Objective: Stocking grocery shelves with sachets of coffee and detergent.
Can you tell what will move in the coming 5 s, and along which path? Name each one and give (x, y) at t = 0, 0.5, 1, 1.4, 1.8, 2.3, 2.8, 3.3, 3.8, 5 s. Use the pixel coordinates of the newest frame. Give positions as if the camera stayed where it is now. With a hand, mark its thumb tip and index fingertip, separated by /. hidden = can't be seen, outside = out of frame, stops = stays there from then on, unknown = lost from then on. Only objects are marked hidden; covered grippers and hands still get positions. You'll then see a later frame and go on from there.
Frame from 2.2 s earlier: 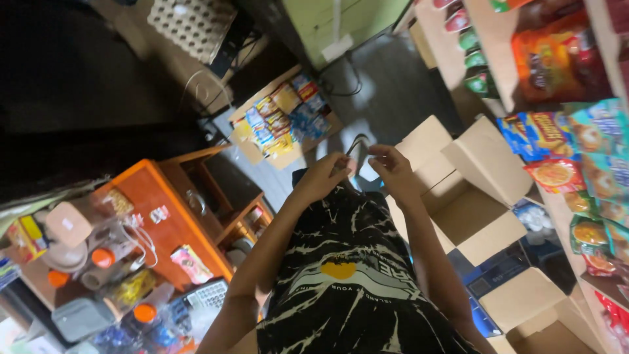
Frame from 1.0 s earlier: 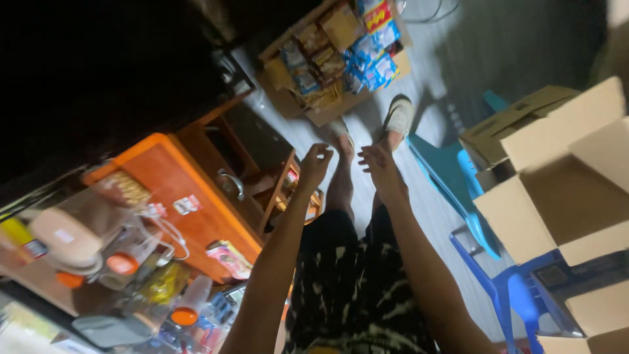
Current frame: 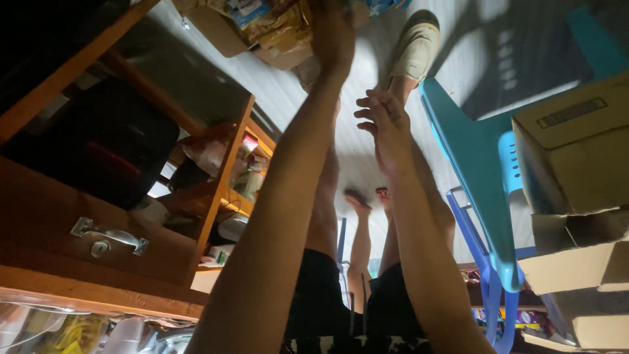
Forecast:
blue Bear Brand twin sachet: (383, 189) (344, 22) (413, 74) (415, 76) (412, 78) (409, 81) (419, 95) (432, 112) (419, 306) hidden
long blue Bear Brand sachet strip: (385, 4) (385, 4) (385, 4) (385, 4) (385, 4) (385, 4) outside (385, 62) outside hidden
left hand: (347, 9)/outside (324, 67)/(317, 40) (347, 102)/(347, 76) outside outside outside outside (359, 71)/(356, 62) (330, 277)/(304, 246) unknown
right hand: (373, 102)/(368, 95) (380, 92)/(372, 88) (402, 79)/(390, 70) (403, 80)/(395, 70) (401, 81)/(396, 71) (399, 84)/(392, 77) (408, 96)/(402, 89) (427, 117)/(418, 110) (403, 298)/(380, 247) unknown

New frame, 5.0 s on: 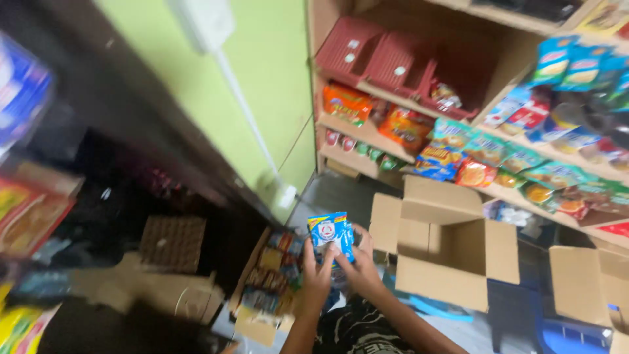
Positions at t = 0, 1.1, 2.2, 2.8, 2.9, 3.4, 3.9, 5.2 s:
blue Bear Brand twin sachet: (327, 236) (387, 159) outside outside stops
long blue Bear Brand sachet strip: (346, 241) (449, 21) (438, 26) (430, 42) (431, 39) (406, 43) (368, 36) (383, 102)
left hand: (328, 248)/(320, 237) (388, 142)/(383, 131) outside outside outside (391, 123)/(389, 116) (350, 84)/(348, 80) (358, 144)/(353, 132)
right hand: (335, 253)/(335, 243) (419, 144)/(431, 135) (423, 132)/(444, 124) (424, 127)/(445, 116) (424, 125)/(448, 112) (396, 144)/(434, 106) (402, 160)/(391, 168) (401, 126)/(391, 122)

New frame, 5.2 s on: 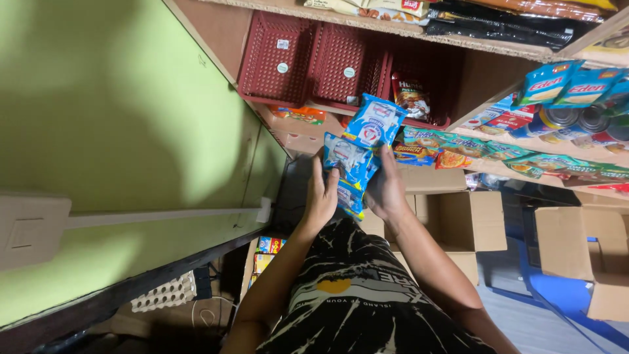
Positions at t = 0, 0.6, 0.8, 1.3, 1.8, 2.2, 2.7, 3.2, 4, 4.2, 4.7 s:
long blue Bear Brand sachet strip: (360, 155) (365, 167) (366, 169) (347, 183) (348, 166) (374, 165) hidden hidden outside outside hidden
left hand: (335, 168)/(325, 148) (343, 181)/(345, 169) (346, 182)/(349, 168) (333, 179)/(338, 168) (349, 176)/(325, 149) (373, 157)/(359, 120) unknown
right hand: (386, 147)/(371, 135) (388, 145)/(417, 110) (387, 146)/(426, 110) (382, 158)/(369, 148) (367, 172)/(373, 147) (405, 150)/(408, 126) (438, 150)/(426, 126) (424, 149)/(411, 133) (413, 154)/(399, 143) (406, 162)/(392, 155) (366, 205)/(372, 218)

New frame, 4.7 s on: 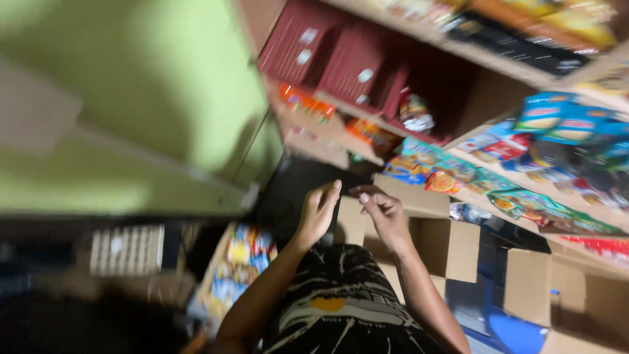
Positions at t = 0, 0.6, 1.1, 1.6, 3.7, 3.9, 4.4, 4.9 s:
blue sachet pack with red P99 label: hidden (246, 232) (246, 232) (246, 232) hidden (290, 218) (293, 238) (297, 238)
left hand: (337, 184)/(333, 199) (284, 262)/(287, 264) (284, 296)/(288, 296) (266, 311)/(271, 314) (289, 210)/(288, 213) (280, 222)/(281, 219) (289, 249)/(289, 250) (288, 233)/(284, 230)
right hand: (363, 198)/(365, 214) (305, 248)/(303, 247) (303, 267)/(302, 271) (289, 284)/(288, 290) (296, 249)/(295, 251) (300, 247)/(298, 249) (293, 246)/(299, 241) (295, 246)/(302, 241)

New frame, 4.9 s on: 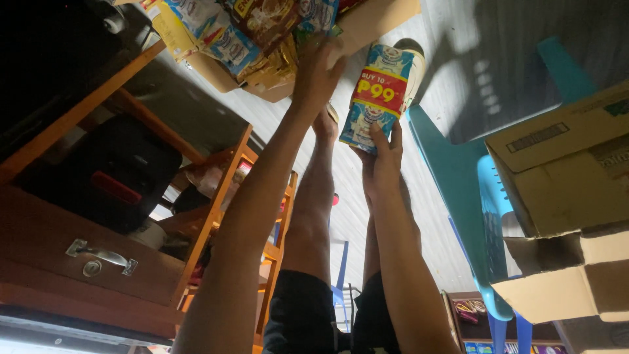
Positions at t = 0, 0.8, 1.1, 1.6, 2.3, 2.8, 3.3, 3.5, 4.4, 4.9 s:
blue sachet pack with red P99 label: (377, 96) (382, 122) (374, 152) outside hidden hidden hidden hidden hidden hidden
blue Bear Brand twin sachet: (317, 14) (325, 64) (331, 126) hidden hidden hidden hidden hidden hidden hidden
left hand: (347, 60)/(341, 46) (306, 86)/(305, 79) (283, 167)/(272, 143) outside unknown
right hand: (376, 127)/(385, 111) (378, 146)/(383, 129) (370, 173)/(378, 152) outside/(428, 330) unknown

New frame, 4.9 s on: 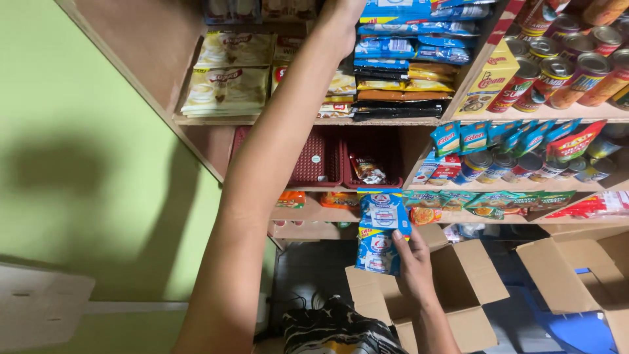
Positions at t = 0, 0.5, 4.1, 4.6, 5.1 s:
blue Bear Brand twin sachet: (382, 231) (374, 220) outside outside outside
left hand: (318, 12)/outside (306, 9)/outside outside outside (378, 191)/(373, 145)
right hand: (397, 234)/(390, 221) (388, 221)/(382, 209) (397, 214)/(387, 201) (396, 215)/(386, 202) (392, 223)/(382, 212)

